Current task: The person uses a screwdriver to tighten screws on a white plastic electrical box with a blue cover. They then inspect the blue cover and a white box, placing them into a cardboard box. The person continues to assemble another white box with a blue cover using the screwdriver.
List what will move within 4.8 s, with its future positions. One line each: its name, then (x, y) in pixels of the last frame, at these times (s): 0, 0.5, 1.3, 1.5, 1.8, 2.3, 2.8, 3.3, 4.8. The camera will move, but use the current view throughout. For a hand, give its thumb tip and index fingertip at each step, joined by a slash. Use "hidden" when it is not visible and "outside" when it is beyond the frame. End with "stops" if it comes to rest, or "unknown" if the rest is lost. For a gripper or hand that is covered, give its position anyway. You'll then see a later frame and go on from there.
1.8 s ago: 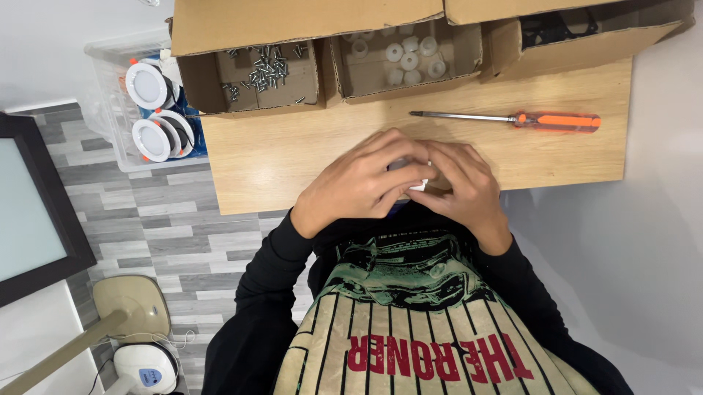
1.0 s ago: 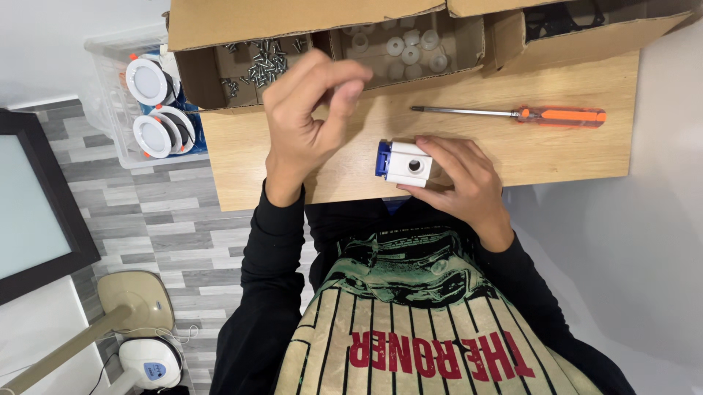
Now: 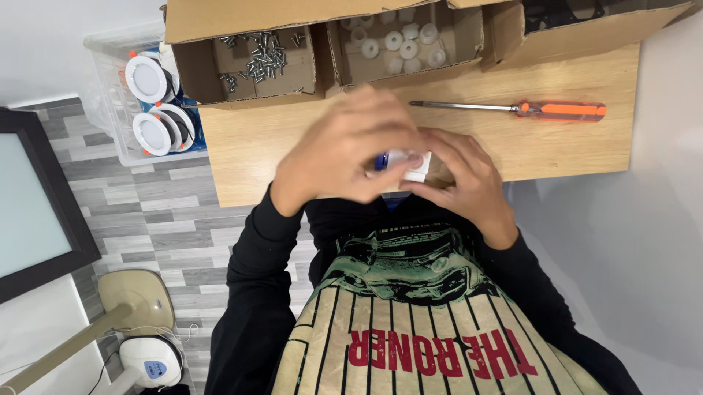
white plastic box with blue cover: (405, 165) (398, 156) (359, 157) (368, 146) (374, 140) stops
orange-handled screwdriver: (518, 109) (518, 109) (521, 136) (521, 154) (509, 155) (503, 155) (500, 159) stops
left hand: (412, 156)/(422, 154) (397, 173)/(409, 169) (366, 178)/(356, 140) (376, 167)/(364, 131) (380, 160)/(372, 125) stops
right hand: (400, 188)/(423, 137) (528, 126)/(563, 88) (587, 148)/(600, 139) (600, 154)/(602, 148) (587, 156)/(587, 148) (578, 152)/(580, 148) (565, 156)/(555, 153) (564, 170)/(550, 144) (562, 149)/(545, 141)

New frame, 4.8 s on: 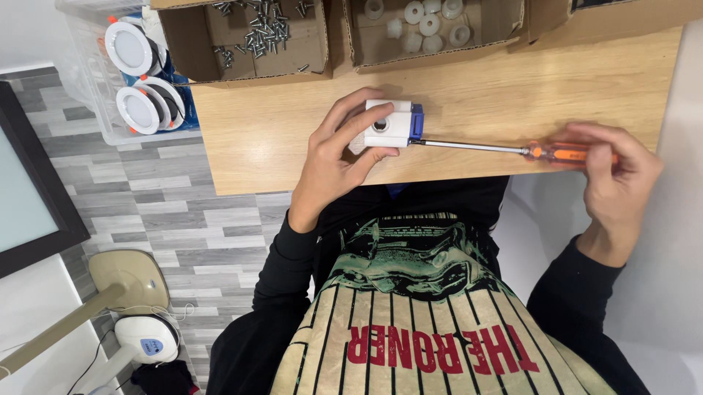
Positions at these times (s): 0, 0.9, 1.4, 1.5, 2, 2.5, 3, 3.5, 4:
right hand: (594, 138)/(572, 129) (579, 145)/(570, 147) (567, 165)/(583, 139) (595, 143)/(571, 131) (572, 163)/(587, 149) (580, 144)/(571, 147) (566, 169)/(591, 150) (573, 162)/(585, 149) (572, 157)/(573, 147)

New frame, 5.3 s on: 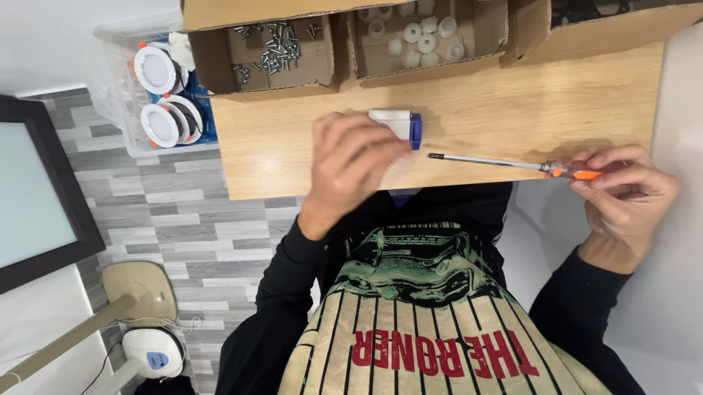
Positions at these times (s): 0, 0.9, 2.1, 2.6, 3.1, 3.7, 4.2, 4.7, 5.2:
white plastic box with blue cover: (397, 129) (394, 130) (399, 144) stops
orange-handled screwdriver: (544, 167) (558, 157) (533, 161) (529, 165) stops
left hand: (410, 154)/(405, 143) (417, 150)/(397, 115) (427, 165)/(415, 133) stops
right hand: (570, 184)/(595, 186) (609, 177)/(618, 160) (594, 169)/(594, 157) (592, 160)/(579, 162) (574, 159)/(567, 196) (558, 183)/(573, 167) (565, 175)/(568, 165) (569, 161)/(564, 162) (582, 157)/(562, 155)

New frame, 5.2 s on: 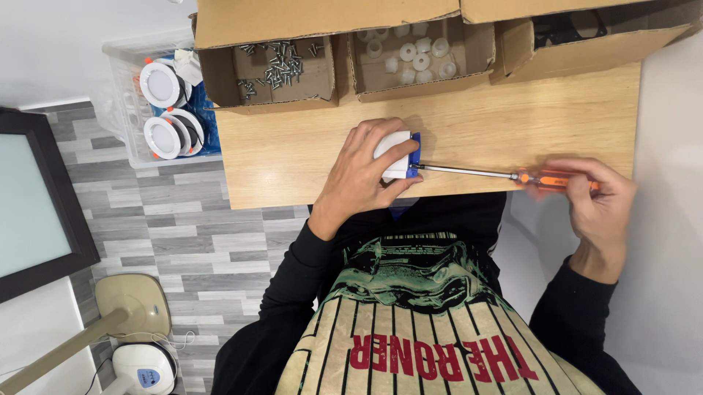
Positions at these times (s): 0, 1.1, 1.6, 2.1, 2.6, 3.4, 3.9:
right hand: (568, 167)/(550, 165) (551, 190)/(562, 180) (556, 184)/(552, 176) (572, 177)/(552, 173) (540, 197)/(558, 179) (551, 197)/(559, 172) (553, 193)/(562, 185)

